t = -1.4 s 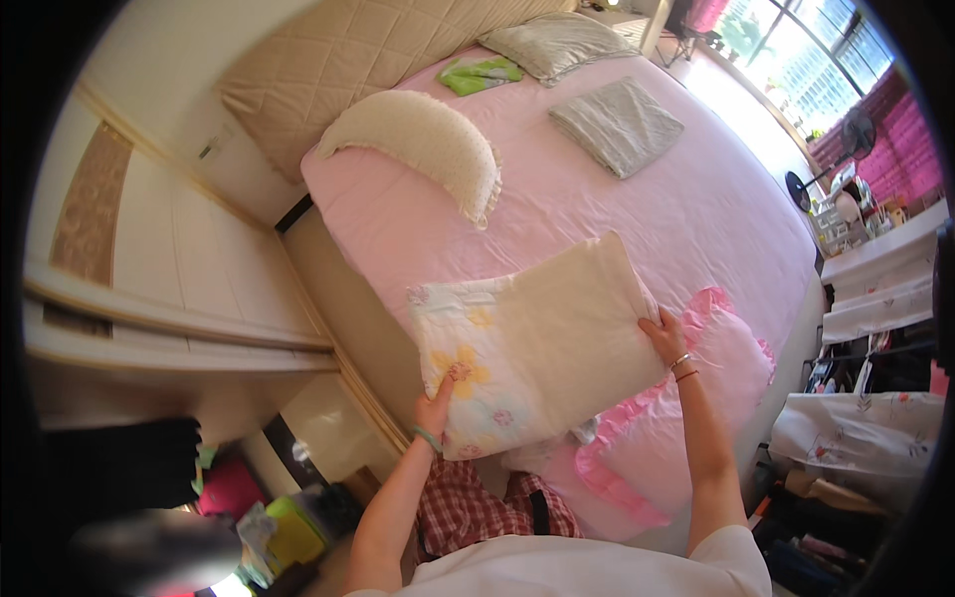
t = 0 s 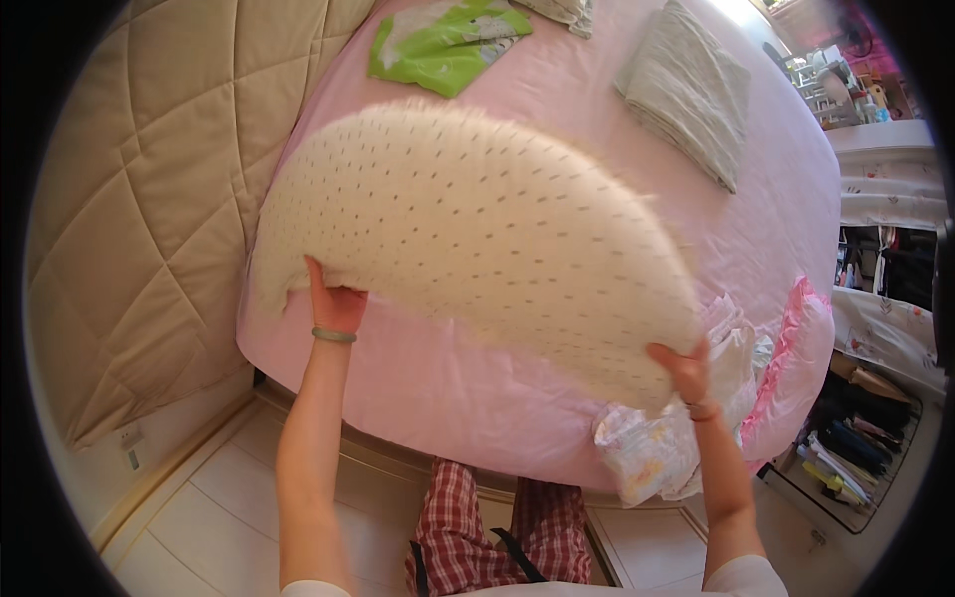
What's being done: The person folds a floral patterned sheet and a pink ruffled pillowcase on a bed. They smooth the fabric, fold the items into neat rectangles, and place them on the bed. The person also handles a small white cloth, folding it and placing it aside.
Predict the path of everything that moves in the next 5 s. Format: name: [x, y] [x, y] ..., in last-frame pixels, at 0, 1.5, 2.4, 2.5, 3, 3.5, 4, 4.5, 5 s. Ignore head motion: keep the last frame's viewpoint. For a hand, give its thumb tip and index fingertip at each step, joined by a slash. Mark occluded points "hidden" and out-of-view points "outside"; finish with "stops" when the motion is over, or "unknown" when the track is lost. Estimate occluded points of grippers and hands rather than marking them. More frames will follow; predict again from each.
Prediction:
folded white floral quilt: [679, 425] [679, 425] [679, 425] [679, 425] [679, 425] [679, 425] [704, 391] [683, 397] [562, 422]
cream crescent pillow: [485, 239] [605, 139] stops
white pad with pink edge: hidden hidden hidden hidden [658, 378] [658, 378] [658, 378] [651, 315] [533, 316]
pink fitted bed sheet: [597, 134] [353, 306] [417, 301] [440, 299] [503, 302] stops
left hand: [309, 254]/[336, 243] [229, 384]/[231, 389] [269, 331]/[284, 323] [269, 334]/[282, 326] [282, 332]/[269, 313] [313, 289]/[300, 267] [638, 398]/[623, 349] [635, 420]/[624, 410] [480, 434]/[484, 415]
right hand: [653, 345]/[660, 312] [261, 238]/[269, 250] [280, 219]/[287, 194] [307, 198]/[306, 170] [361, 466]/[343, 447] [451, 413]/[438, 384] [706, 405]/[731, 394] [693, 430]/[692, 433] [617, 458]/[608, 441]

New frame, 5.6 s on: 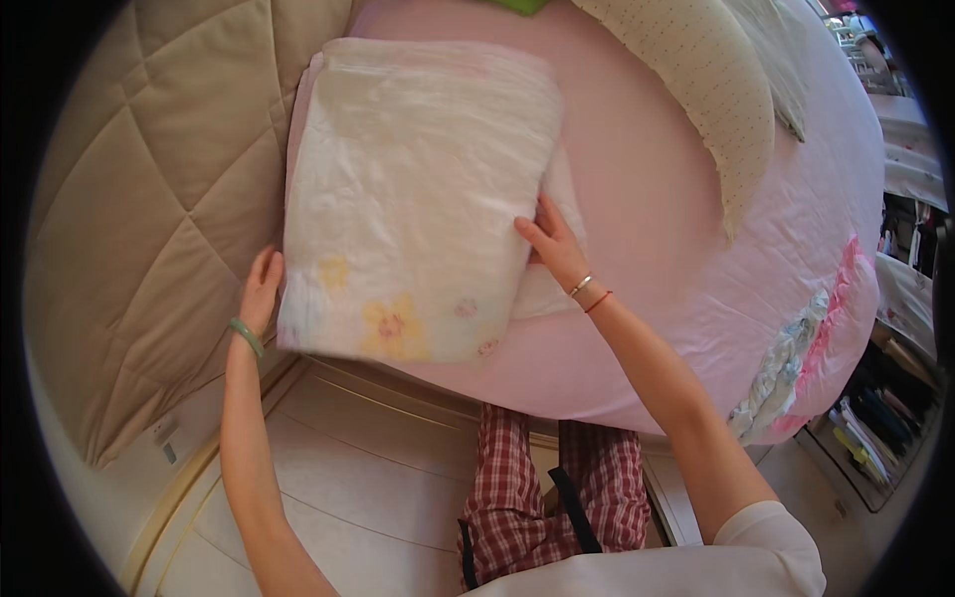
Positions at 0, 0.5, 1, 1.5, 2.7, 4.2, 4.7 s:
folded white floral quilt: [418, 201] [427, 195] [383, 202] [399, 191] [411, 196] stops
pink ruffled pillow: [836, 343] [836, 343] [836, 343] [836, 343] [836, 343] [866, 409] [871, 461]
white pad with pink edge: [555, 254] [554, 232] [502, 215] hidden hidden hidden hidden
left hand: [291, 266]/[288, 253] [331, 341]/[322, 328] [254, 376]/[272, 357] [383, 364]/[388, 349] [594, 471]/[597, 464] [811, 327]/[808, 339] [704, 374]/[711, 348]
right hand: [523, 222]/[528, 206] [560, 284]/[567, 263] [490, 236]/[513, 206] [438, 156]/[434, 115] [626, 461]/[619, 449] [859, 458]/[863, 441] [869, 517]/[888, 492]

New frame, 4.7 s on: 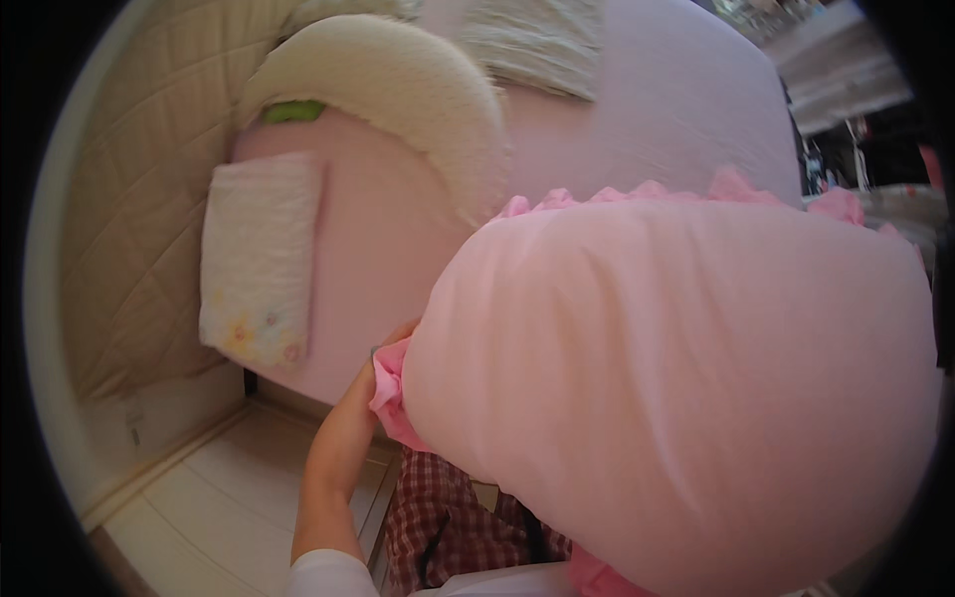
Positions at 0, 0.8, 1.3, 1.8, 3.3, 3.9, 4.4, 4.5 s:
pink ruffled pillow: [671, 381] [254, 246] [282, 237] [315, 230] stops
left hand: [392, 318]/[430, 305] [278, 405]/[277, 392] [245, 373]/[244, 374] [435, 357]/[440, 350] [614, 381]/[627, 354] [635, 291]/[649, 273] [665, 466]/[675, 456] [663, 481]/[672, 474]
right hand: [792, 493]/[821, 438] [360, 101]/[349, 76] [327, 202]/[314, 171] [475, 439]/[460, 426] [661, 291]/[681, 272] [674, 269]/[689, 248] [768, 380]/[773, 382] [769, 403]/[773, 408]

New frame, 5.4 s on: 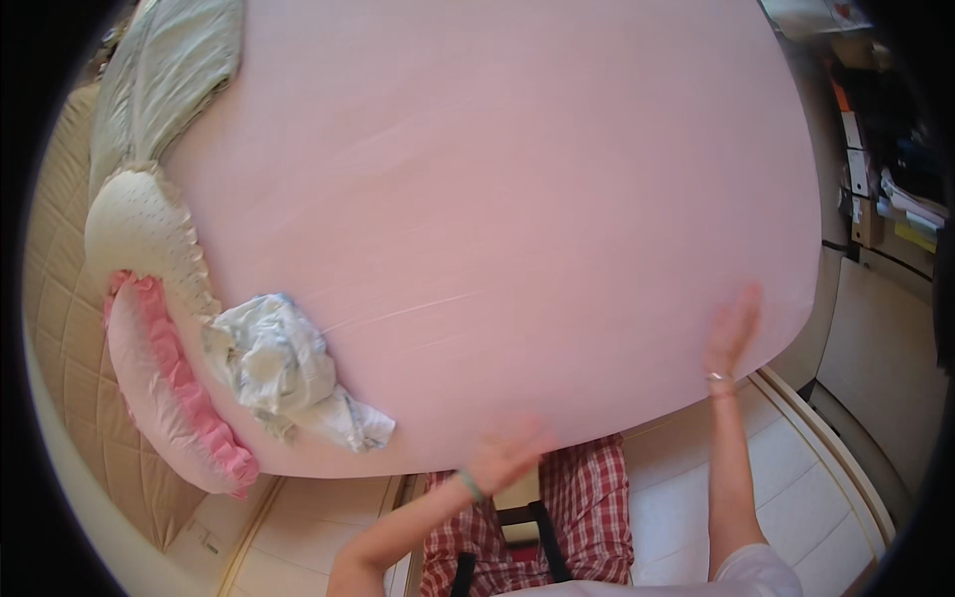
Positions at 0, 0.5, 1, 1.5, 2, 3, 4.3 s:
white and blue pajama pants: [272, 355] [297, 317] [535, 140] [508, 149] [508, 149] [529, 223] [548, 286]
white and blue pajama top: [336, 415] [354, 378] [649, 165] [643, 162] [643, 162] [687, 310] [744, 323]
left hand: [524, 456]/[539, 437] [330, 332]/[291, 299] [636, 247]/[660, 197] [703, 368]/[724, 341] [630, 340]/[632, 311] [559, 460]/[566, 463] [497, 373]/[540, 342]
right hand: [717, 310]/[743, 286] [406, 124]/[416, 75] [813, 245]/[828, 241] [774, 260]/[797, 242] [762, 324]/[763, 312] [788, 183]/[761, 176] [620, 403]/[611, 388]

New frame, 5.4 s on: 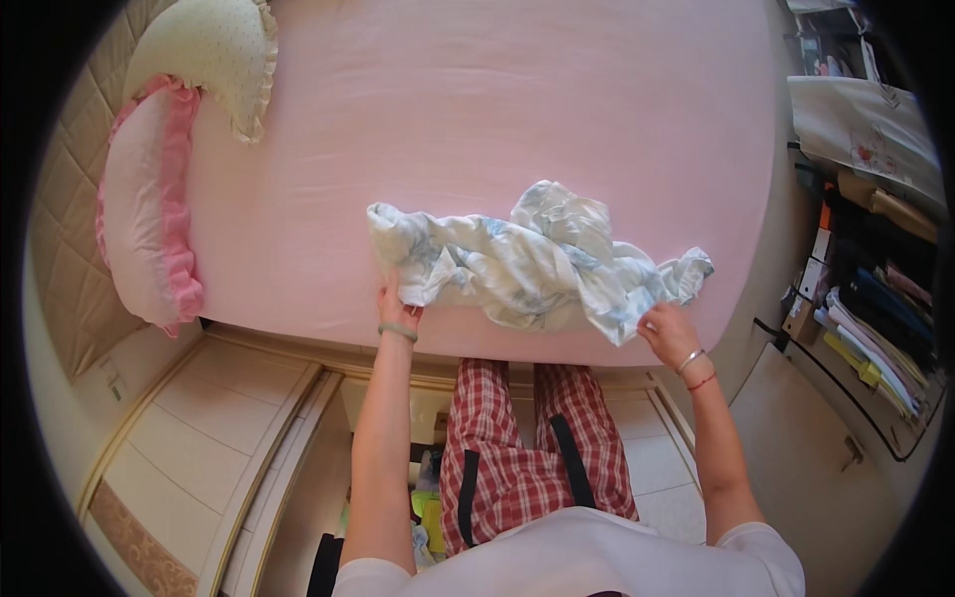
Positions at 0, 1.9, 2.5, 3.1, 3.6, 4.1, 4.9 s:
white and blue pajama pants: [477, 261] [336, 228] stops
white and blue pajama top: [627, 284] [537, 276] [558, 277] [560, 272] [540, 284] [531, 264] [517, 292]
left hand: [398, 272]/[396, 269] [366, 391]/[352, 380] [486, 303]/[456, 269] [423, 325]/[418, 305] [528, 325]/[518, 324] [525, 360]/[534, 353] [361, 278]/[382, 266]
right hand: [636, 323]/[639, 319] [350, 83]/[355, 64] [582, 210]/[585, 206] [690, 339]/[683, 334] [516, 448]/[511, 444] [534, 325]/[525, 314] [672, 287]/[652, 277]

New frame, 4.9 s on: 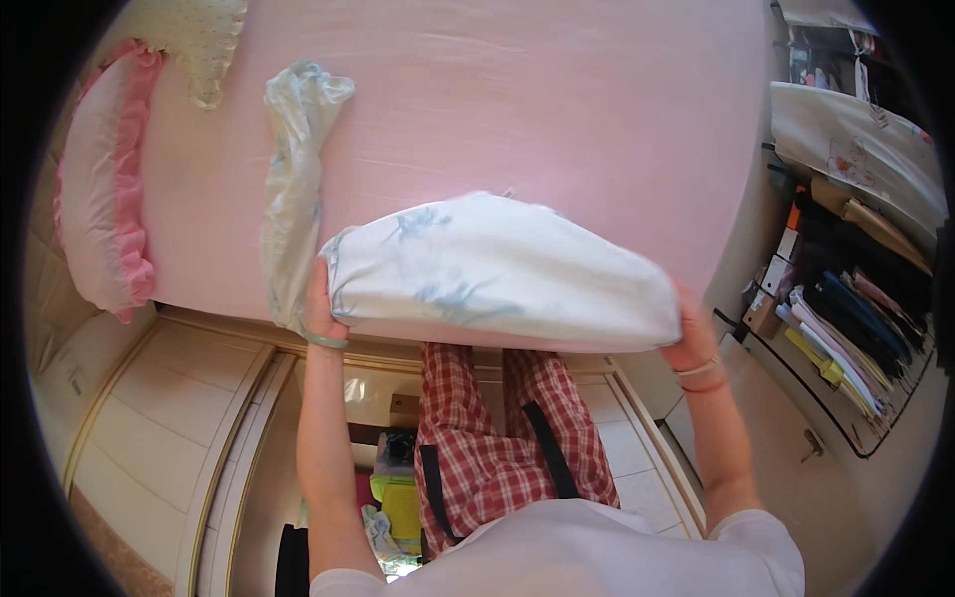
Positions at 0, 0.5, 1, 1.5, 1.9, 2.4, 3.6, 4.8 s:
white and blue pajama top: [492, 276] [493, 273] [530, 309] [540, 265] [590, 272] [568, 273] [500, 323] [304, 318]
left hand: [323, 259]/[346, 245] [538, 411]/[523, 412] [496, 416]/[484, 408] [633, 399]/[634, 387] [535, 306]/[540, 298] [606, 308]/[607, 274] [511, 450]/[522, 422] [277, 265]/[272, 253]
right hand: [660, 280]/[639, 268] [545, 453]/[509, 450] [664, 337]/[679, 329] [613, 358]/[606, 337] [718, 325]/[692, 311] [609, 442]/[594, 413] [529, 446]/[516, 424] [330, 331]/[322, 296]

